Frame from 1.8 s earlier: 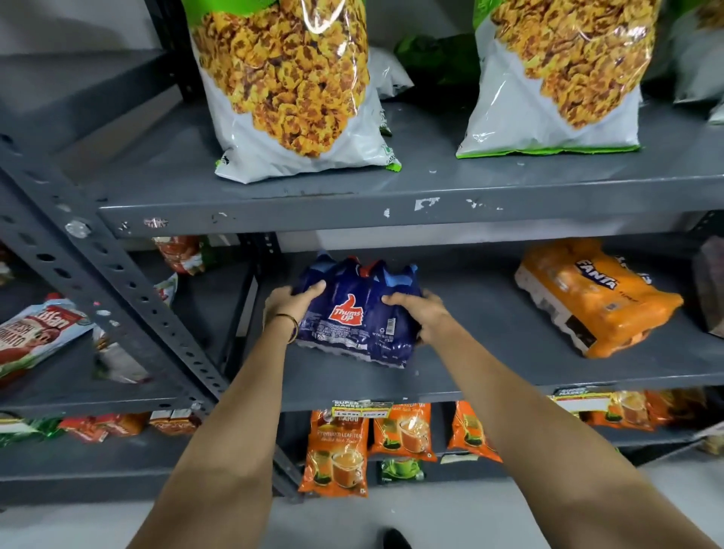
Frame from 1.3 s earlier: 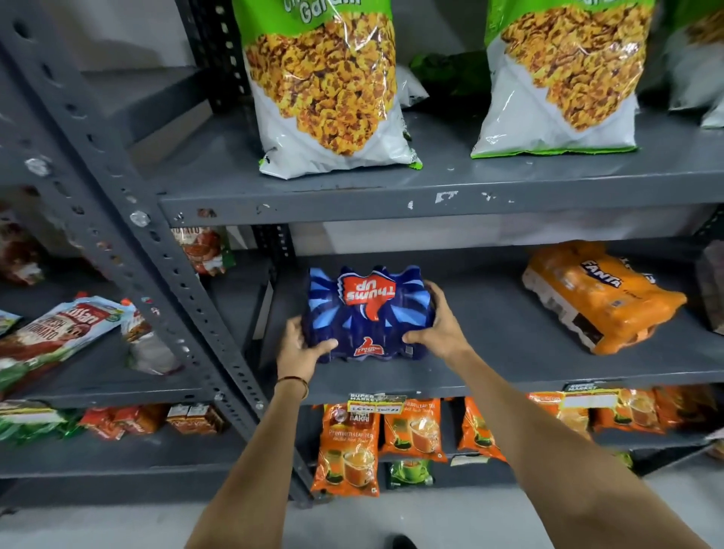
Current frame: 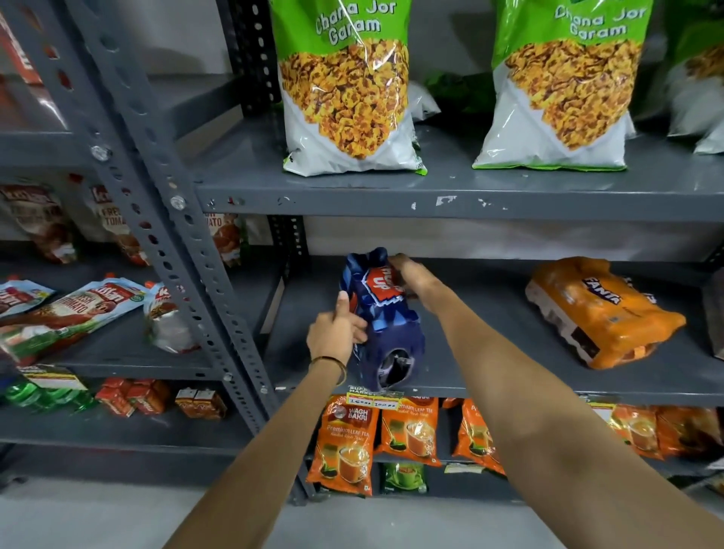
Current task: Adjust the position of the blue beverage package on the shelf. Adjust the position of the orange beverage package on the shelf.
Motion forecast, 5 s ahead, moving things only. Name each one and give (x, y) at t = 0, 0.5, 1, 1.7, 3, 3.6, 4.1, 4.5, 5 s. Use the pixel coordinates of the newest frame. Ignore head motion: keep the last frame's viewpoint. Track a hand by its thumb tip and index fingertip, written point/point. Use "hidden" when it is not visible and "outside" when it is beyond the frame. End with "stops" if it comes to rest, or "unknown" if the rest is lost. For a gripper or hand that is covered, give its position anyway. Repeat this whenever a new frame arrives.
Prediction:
blue Thums Up bottle pack: (381, 317) (384, 321) (377, 312) (377, 325) (401, 328) stops
orange Fanta bottle pack: (602, 311) (602, 311) (602, 311) (602, 311) (595, 310) (587, 313) (585, 306) (567, 296) (571, 297)
left hand: (340, 291)/(368, 330) (361, 260)/(350, 265) (336, 288)/(320, 291) (339, 296)/(331, 302) (578, 266)/(536, 263) (603, 245)/(563, 258) (584, 251)/(553, 258) (516, 268)/(505, 277) (554, 260)/(527, 253)
right hand: (388, 255)/(384, 270) (383, 326)/(391, 306) (418, 311)/(417, 269) (419, 324)/(429, 317) (661, 303)/(666, 321) (638, 303)/(650, 329) (643, 296)/(658, 315) (630, 302)/(643, 272) (649, 306)/(655, 307)

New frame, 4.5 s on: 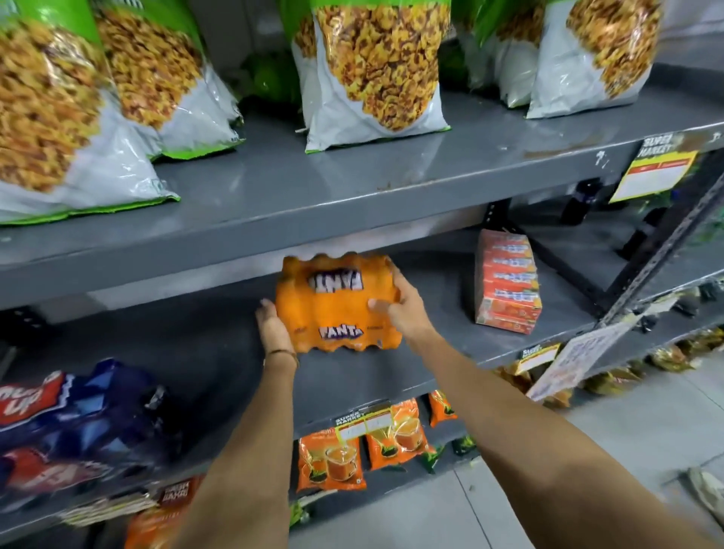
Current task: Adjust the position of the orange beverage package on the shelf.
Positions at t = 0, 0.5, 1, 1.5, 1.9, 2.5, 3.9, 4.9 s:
orange Fanta bottle pack: (338, 302) (340, 306) (332, 328) (369, 334) (368, 331) (372, 326) (377, 344) (366, 346)
left hand: (262, 293)/(274, 298) (290, 277)/(275, 271) (301, 316)/(275, 327) (333, 329)/(359, 350) (305, 267)/(306, 281) (305, 297)/(306, 309) (306, 339)/(311, 350) (441, 272)/(416, 257)
right hand: (367, 305)/(382, 266) (384, 305)/(402, 299) (366, 262)/(358, 276) (417, 306)/(405, 322) (440, 314)/(433, 332) (415, 268)/(404, 288) (417, 277)/(412, 292) (556, 263)/(550, 266)

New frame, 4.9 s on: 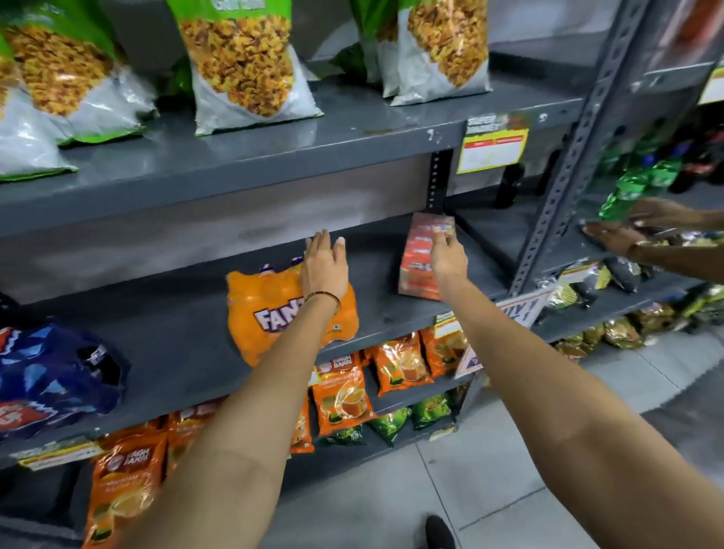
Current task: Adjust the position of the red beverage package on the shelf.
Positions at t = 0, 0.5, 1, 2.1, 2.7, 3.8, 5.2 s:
red Maaza juice carton pack: (425, 256) (433, 253) (421, 267) (443, 254) (448, 252) (433, 254) (442, 262)
left hand: (337, 239)/(323, 229) (410, 236)/(396, 251) (416, 246)/(412, 255) (400, 256)/(408, 258) (416, 213)/(431, 231) (437, 264)/(414, 240) (412, 273)/(403, 244)
right hand: (441, 231)/(445, 236) (457, 234)/(452, 251) (422, 264)/(420, 265) (431, 250)/(441, 239) (451, 244)/(459, 247) (465, 233)/(442, 220) (481, 256)/(452, 233)

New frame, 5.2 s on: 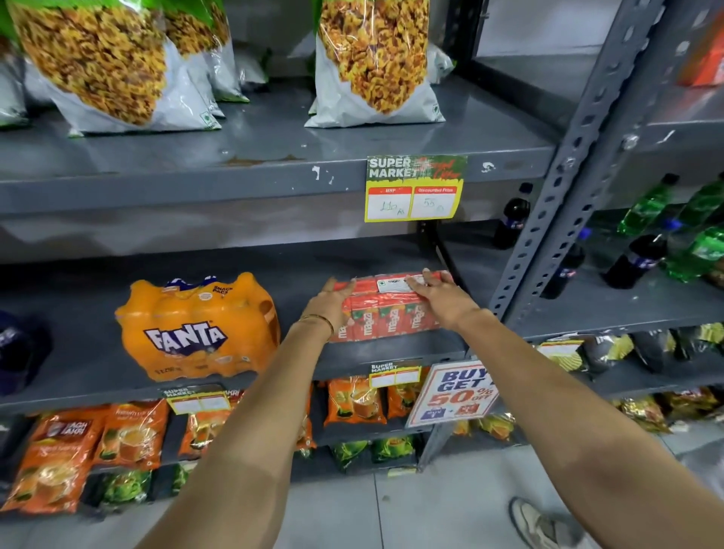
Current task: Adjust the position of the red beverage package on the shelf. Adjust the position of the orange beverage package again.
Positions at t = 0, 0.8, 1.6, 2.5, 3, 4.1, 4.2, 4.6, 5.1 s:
orange Fanta bottle pack: (198, 328) (198, 328) (198, 328) (198, 328) (198, 328) (175, 329) (171, 329) stops
red Maaza juice carton pack: (390, 306) (390, 320) (390, 320) (409, 318) stops
left hand: (349, 313)/(349, 277) (352, 332)/(353, 294) (352, 334)/(332, 332) (319, 351)/(300, 350) (136, 365)/(153, 396) (99, 322)/(127, 329) (94, 323)/(122, 329) (93, 324)/(120, 330) (90, 326)/(117, 333)
right hand: (434, 308)/(409, 275) (436, 325)/(414, 291) (446, 313)/(452, 314) (436, 323)/(448, 334) (274, 354)/(290, 356) (231, 316)/(237, 323) (226, 316)/(236, 322) stops

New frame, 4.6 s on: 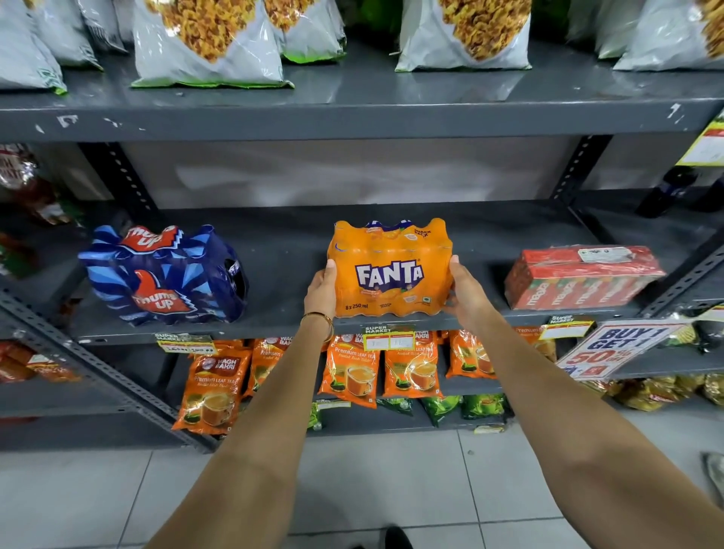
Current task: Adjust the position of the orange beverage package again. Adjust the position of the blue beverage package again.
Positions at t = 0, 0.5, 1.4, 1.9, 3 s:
blue Thums Up bottle pack: (164, 275) (164, 275) (164, 275) (164, 275) (193, 276)
left hand: (330, 258)/(332, 268) (331, 260)/(332, 270) (271, 251)/(274, 246) (89, 254)/(98, 246) (75, 248)/(114, 267)
right hand: (453, 258)/(445, 266) (452, 259)/(444, 268) (441, 277)/(437, 288) (248, 262)/(267, 268) (195, 255)/(210, 264)

